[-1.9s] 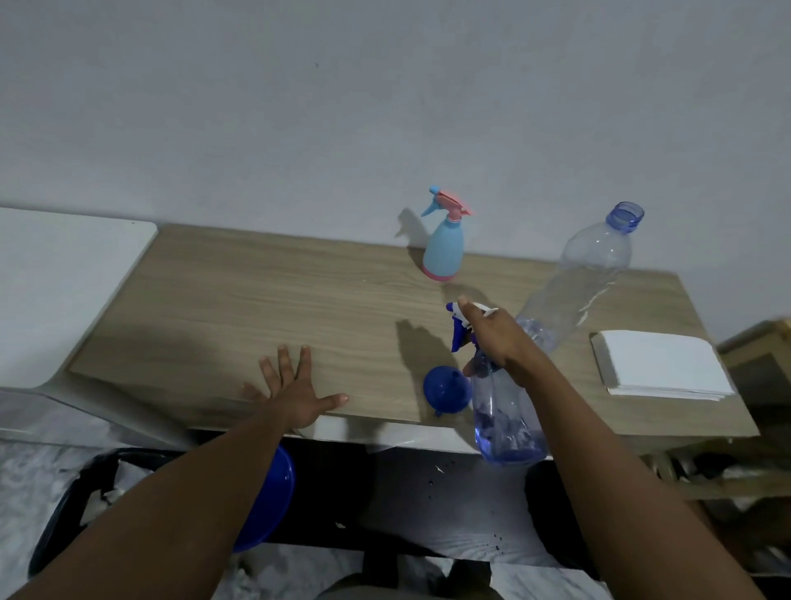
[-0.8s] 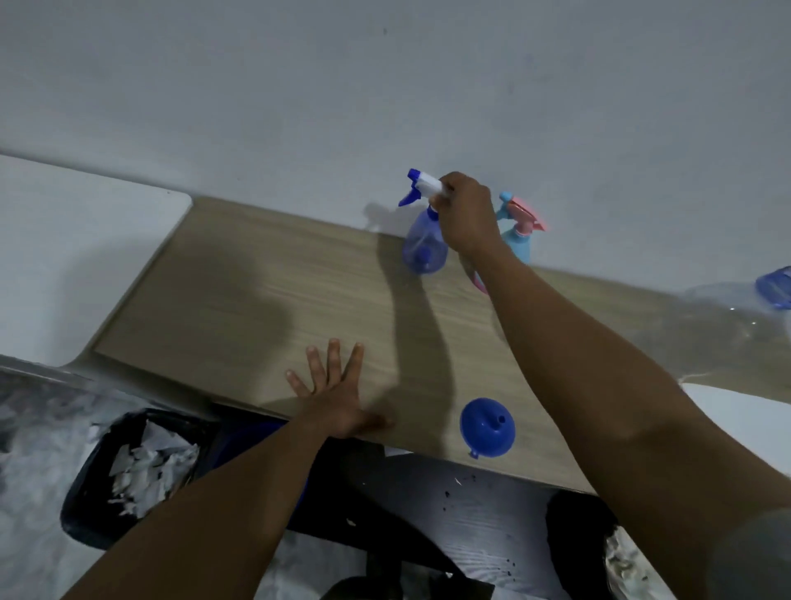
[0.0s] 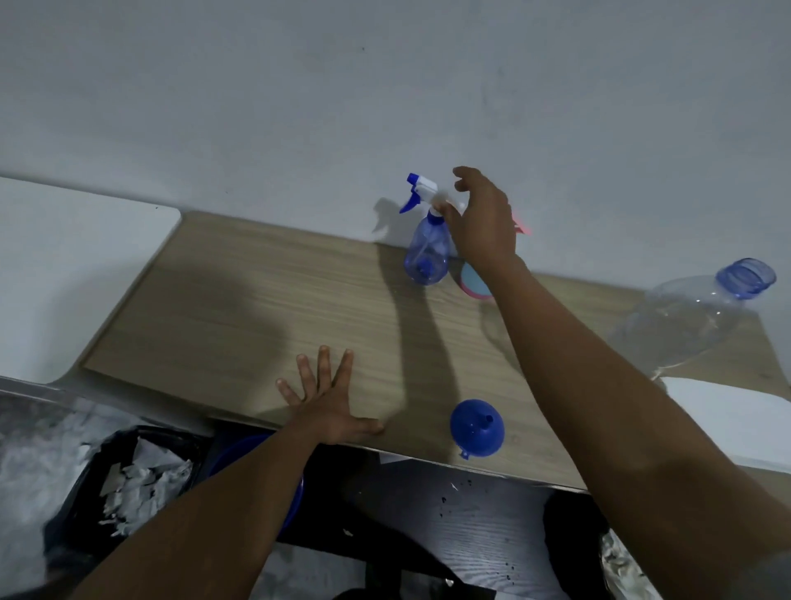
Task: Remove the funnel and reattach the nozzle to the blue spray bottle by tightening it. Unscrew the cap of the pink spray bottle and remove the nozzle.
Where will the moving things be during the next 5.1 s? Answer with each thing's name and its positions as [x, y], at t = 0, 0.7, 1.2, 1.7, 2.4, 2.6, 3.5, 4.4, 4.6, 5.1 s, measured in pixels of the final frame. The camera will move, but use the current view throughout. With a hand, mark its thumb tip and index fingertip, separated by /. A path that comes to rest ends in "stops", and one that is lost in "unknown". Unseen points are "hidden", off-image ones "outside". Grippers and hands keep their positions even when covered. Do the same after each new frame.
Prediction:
light blue spray bottle body with pink base: [473, 281] [492, 263] [500, 284] [443, 399] [422, 422] [418, 419] [419, 418] [419, 417] [422, 419] [423, 412]
pink spray nozzle: [519, 225] [508, 216] [509, 240] [448, 351] [433, 379] [433, 382] [431, 381] [427, 371] [426, 372] [437, 353]
left hand: [388, 429]/[347, 350] [480, 289]/[465, 261] [495, 286]/[476, 259] [439, 384]/[431, 356] [424, 409]/[419, 370] stops
right hand: [445, 203]/[458, 173] [505, 274]/[513, 258] [509, 297]/[510, 270] [459, 402]/[454, 361] [421, 392]/[439, 372] [417, 386]/[437, 366] [427, 387]/[434, 368] [424, 379]/[432, 363] [417, 385]/[432, 361] [435, 366]/[430, 363]

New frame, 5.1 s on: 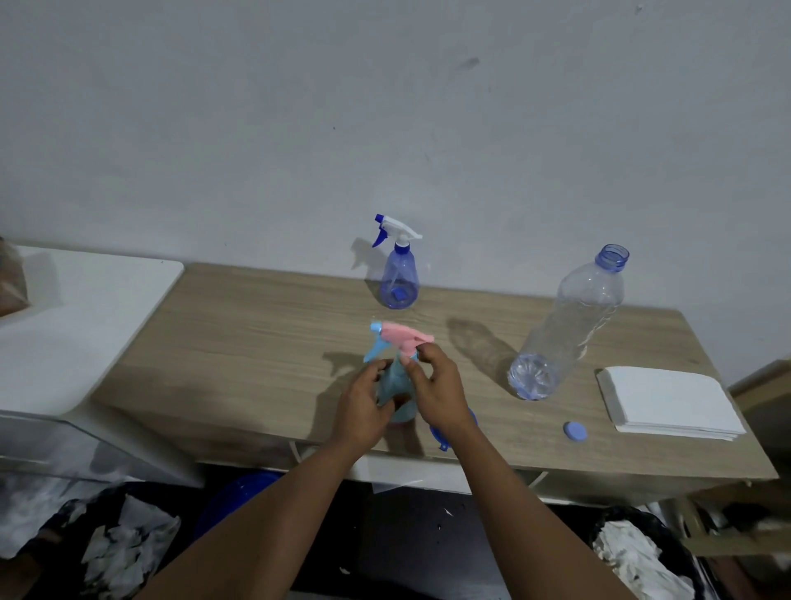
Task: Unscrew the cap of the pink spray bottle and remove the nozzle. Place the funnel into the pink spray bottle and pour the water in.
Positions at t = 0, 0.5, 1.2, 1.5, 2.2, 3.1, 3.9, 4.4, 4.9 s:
light blue spray bottle body with pink base: [395, 390] [400, 391] [400, 392] [401, 392] [421, 400] [424, 409] [430, 407] [434, 415] [435, 417]
pink spray nozzle: [402, 338] [465, 275] [464, 372] stops
blue funnel: [441, 434] [441, 434] [441, 434] [454, 423] [470, 390] [423, 357] [434, 363] stops
clear plastic water bottle: [569, 324] [569, 324] [569, 324] [569, 324] [569, 324] [569, 324] [569, 324] [524, 367] [576, 395]
left hand: [398, 399]/[391, 366] [406, 397]/[392, 364] [406, 397]/[390, 364] [408, 397]/[392, 364] [425, 408]/[417, 375] [426, 406]/[415, 380] [435, 406]/[417, 377] [453, 392]/[408, 344] [454, 390]/[421, 344]
right hand: [403, 355]/[401, 355] [476, 288]/[474, 306] [485, 377]/[484, 379] [453, 444]/[469, 403] [453, 403]/[474, 371] [391, 375]/[427, 319] [551, 315]/[602, 293] [497, 372]/[525, 306] [514, 400]/[517, 331]

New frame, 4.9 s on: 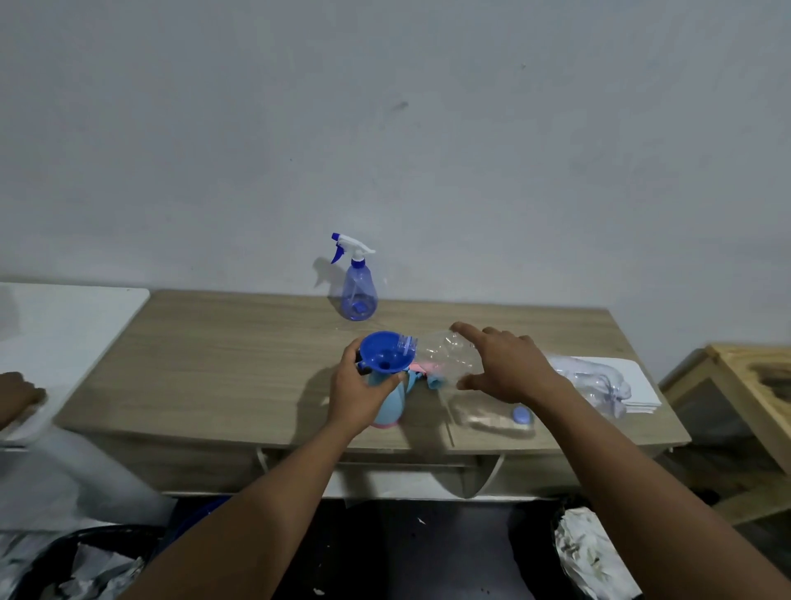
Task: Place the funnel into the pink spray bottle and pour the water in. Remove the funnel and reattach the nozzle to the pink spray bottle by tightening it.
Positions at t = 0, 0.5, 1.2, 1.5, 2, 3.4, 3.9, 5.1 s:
light blue spray bottle body with pink base: [388, 401] [389, 400] [387, 401] [388, 402] [388, 400] [376, 391] [356, 384] [355, 383]
pink spray nozzle: [424, 372] [424, 372] [424, 372] [424, 372] [424, 372] [424, 372] [424, 372] [406, 320]
blue funnel: [386, 353] [386, 353] [386, 353] [386, 353] [386, 353] [422, 340] [396, 409] [385, 423]
clear plastic water bottle: [507, 371] [519, 357] [512, 367] [500, 357] [499, 336] stops
left hand: [404, 375]/[373, 338] [404, 375]/[376, 336] [404, 377]/[376, 338] [403, 377]/[373, 338] [403, 376]/[372, 336] [384, 389]/[371, 367] [363, 379]/[347, 360] [364, 380]/[348, 360]
right hand: [453, 378]/[452, 319] [460, 372]/[450, 312] [461, 374]/[461, 315] [470, 348]/[485, 297] [486, 327]/[526, 301] [402, 349]/[450, 321] [388, 431]/[399, 388] [417, 333]/[422, 327]

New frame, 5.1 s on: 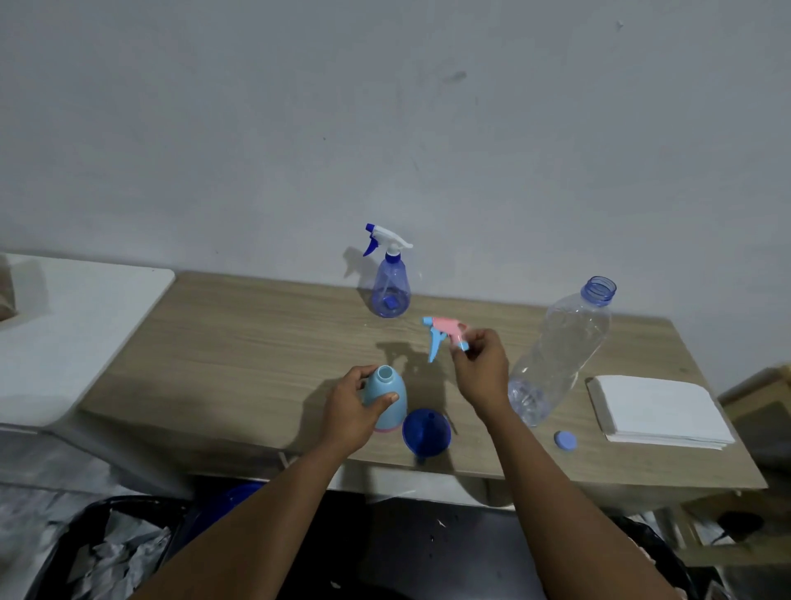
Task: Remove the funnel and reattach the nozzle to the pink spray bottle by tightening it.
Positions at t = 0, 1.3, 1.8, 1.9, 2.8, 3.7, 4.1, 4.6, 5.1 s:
light blue spray bottle body with pink base: [386, 397] [381, 400] [386, 400] [386, 402] [379, 400] [383, 387] [456, 412] [504, 491] [468, 406]
pink spray nozzle: [446, 330] [379, 363] [383, 358] [387, 358] [391, 359] [411, 342] [458, 323] [493, 394] [478, 320]
left hand: [395, 395]/[379, 370] [385, 399]/[381, 373] [383, 409]/[379, 374] [385, 409]/[380, 374] [386, 407]/[379, 376] [373, 432]/[346, 384] [377, 441]/[350, 390] [379, 442]/[350, 392] [389, 439]/[352, 386]
right hand: [457, 346]/[464, 340] [376, 380]/[382, 371] [376, 393]/[390, 371] [383, 393]/[397, 377] [371, 377]/[374, 379] [396, 352]/[416, 329] [450, 311]/[438, 336] [479, 379]/[478, 421] [468, 313]/[476, 334]

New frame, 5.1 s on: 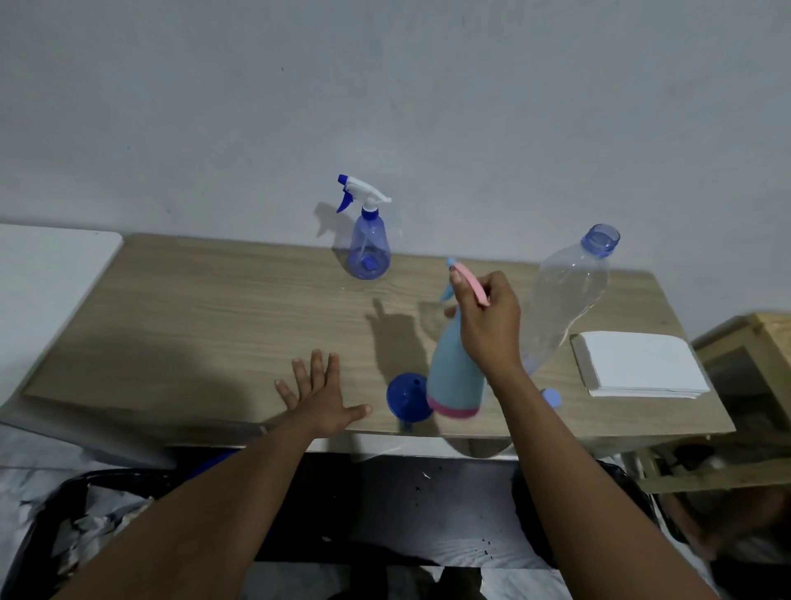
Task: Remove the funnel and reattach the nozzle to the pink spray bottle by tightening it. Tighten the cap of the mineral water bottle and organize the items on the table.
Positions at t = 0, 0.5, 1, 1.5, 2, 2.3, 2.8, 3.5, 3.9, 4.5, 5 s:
light blue spray bottle body with pink base: [455, 371] [417, 263] [417, 250] stops
pink spray nozzle: [467, 282] [418, 214] [417, 199] [423, 204] stops
clear plastic water bottle: [561, 298] [561, 298] [561, 298] [561, 298] [561, 298] [561, 298] [559, 322] [568, 326] [567, 328] [566, 330] [542, 315]
small blue bottle cap: [551, 397] [551, 397] [551, 397] [551, 397] [548, 396] [574, 360] [623, 242] [625, 245] [627, 246] [635, 251] [591, 245]
left hand: [373, 407]/[333, 354] [372, 406]/[331, 352] [372, 406]/[330, 351] [372, 405]/[332, 350] [438, 342]/[427, 310] [592, 327]/[537, 256] [596, 312]/[545, 253] [606, 310]/[550, 256] [602, 314]/[547, 256] [602, 327]/[547, 254] [449, 411]/[406, 357]
right hand: [456, 274]/[465, 297] [427, 225]/[427, 229] [425, 210]/[425, 203] [438, 362]/[431, 346] [553, 404]/[539, 395] [571, 362]/[567, 351] [617, 244]/[593, 218] [597, 222]/[636, 246] [603, 240]/[586, 228] [582, 247]/[604, 235] [502, 366]/[557, 327]

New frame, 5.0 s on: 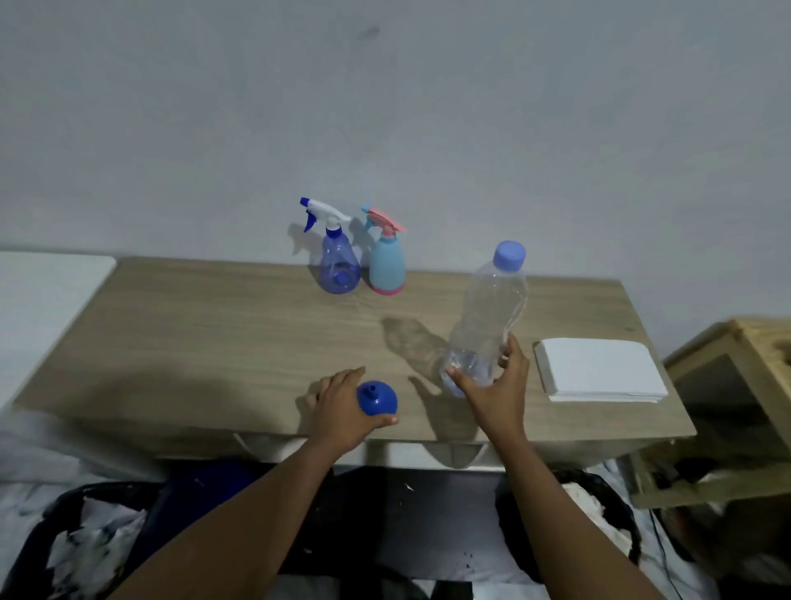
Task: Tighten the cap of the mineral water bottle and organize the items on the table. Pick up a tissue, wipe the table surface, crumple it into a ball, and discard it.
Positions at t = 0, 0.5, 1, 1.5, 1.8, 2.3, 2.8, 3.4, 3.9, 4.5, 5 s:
blue funnel: [376, 400] [388, 379] [420, 302] [419, 298] [422, 286] stops
clear plastic water bottle: [483, 322] [486, 312] [479, 240] [474, 232] [472, 222] stops
small blue bottle cap: [509, 255] [513, 245] [498, 176] [489, 167] [487, 158] [487, 151] stops
left hand: [399, 415]/[362, 365] [392, 391]/[376, 354] [425, 308]/[409, 282] [429, 327]/[426, 302] [429, 316]/[425, 291] [439, 320]/[431, 295] [554, 358]/[541, 345] [567, 372]/[552, 355] [567, 374]/[553, 357] [578, 355]/[557, 341] [568, 359]/[567, 347]
right hand: [448, 371]/[502, 334] [448, 353]/[491, 326] [451, 286]/[482, 262] [453, 285]/[483, 261] [454, 275]/[484, 253] [468, 282]/[502, 262] [645, 365]/[644, 361] [655, 374]/[653, 372] [656, 360]/[656, 363] [667, 337]/[672, 343] [663, 358]/[674, 344]

